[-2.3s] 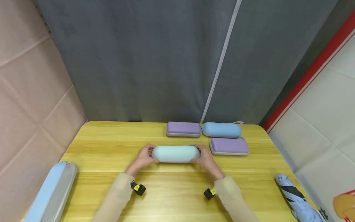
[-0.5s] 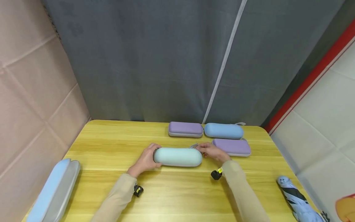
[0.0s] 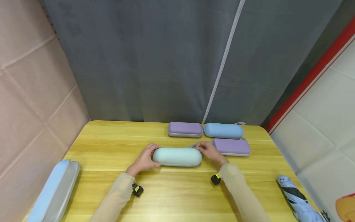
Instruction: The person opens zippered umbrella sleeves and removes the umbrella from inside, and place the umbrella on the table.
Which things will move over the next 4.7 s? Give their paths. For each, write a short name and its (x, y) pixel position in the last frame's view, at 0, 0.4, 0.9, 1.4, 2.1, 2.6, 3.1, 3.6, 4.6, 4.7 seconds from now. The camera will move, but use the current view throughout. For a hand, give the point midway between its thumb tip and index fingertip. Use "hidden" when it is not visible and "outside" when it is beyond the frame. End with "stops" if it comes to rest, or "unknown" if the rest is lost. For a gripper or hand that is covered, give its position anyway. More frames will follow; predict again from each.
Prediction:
right hand: (196, 150) (197, 151) (197, 152) (198, 153) (199, 155) (199, 155) (199, 155) (203, 161) (199, 168) (198, 167)

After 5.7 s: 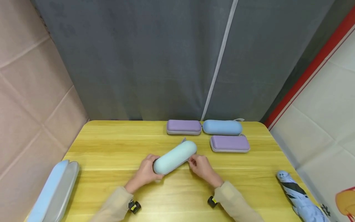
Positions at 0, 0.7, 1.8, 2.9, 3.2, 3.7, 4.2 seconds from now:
left hand: (162, 168) (164, 172) (170, 178) (173, 180) (173, 181) (161, 145) (169, 142)
right hand: (190, 164) (181, 172) (183, 175) (186, 176) (189, 173) (192, 170) (192, 170)

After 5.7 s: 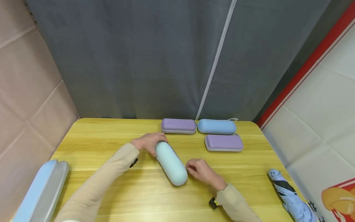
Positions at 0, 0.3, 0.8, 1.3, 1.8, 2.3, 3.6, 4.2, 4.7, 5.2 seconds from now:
left hand: (160, 151) (161, 151) (160, 154) (160, 154) (159, 156) (158, 158) (158, 160) (158, 154) (166, 147) (172, 151)
right hand: (186, 170) (186, 170) (190, 171) (197, 175) (199, 173) (196, 174) (184, 157) (189, 173) (177, 189) (175, 190)

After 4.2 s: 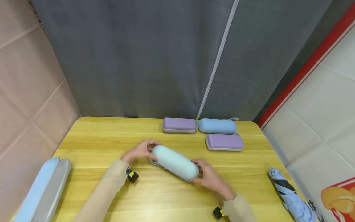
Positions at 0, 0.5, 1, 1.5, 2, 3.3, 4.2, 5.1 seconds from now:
mint green zippered umbrella case: (175, 163) (173, 167) (173, 167) (173, 167) (172, 166) (170, 167) (170, 168) (101, 176)
mint green folded umbrella: hidden hidden hidden hidden (178, 168) (176, 168) (187, 164) (241, 180)
left hand: (159, 153) (167, 146) (173, 150) (174, 156) (174, 155) (165, 159) (165, 160) (91, 168)
right hand: (190, 172) (178, 187) (176, 188) (181, 183) (181, 179) (173, 165) (187, 158) (243, 174)

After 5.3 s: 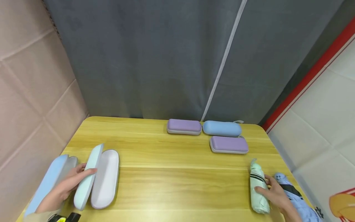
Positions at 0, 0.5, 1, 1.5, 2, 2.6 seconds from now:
mint green zippered umbrella case: (98, 178) (87, 182) (84, 181) (80, 181) stops
mint green folded umbrella: (258, 188) (272, 194) stops
light blue unzipped umbrella case: (52, 187) (52, 187) (43, 188) stops
left hand: (90, 168) (86, 172) (82, 172) (88, 172) (139, 147) (160, 129)
right hand: (261, 182) (272, 188) (272, 190) (259, 178) (222, 158) (202, 135)

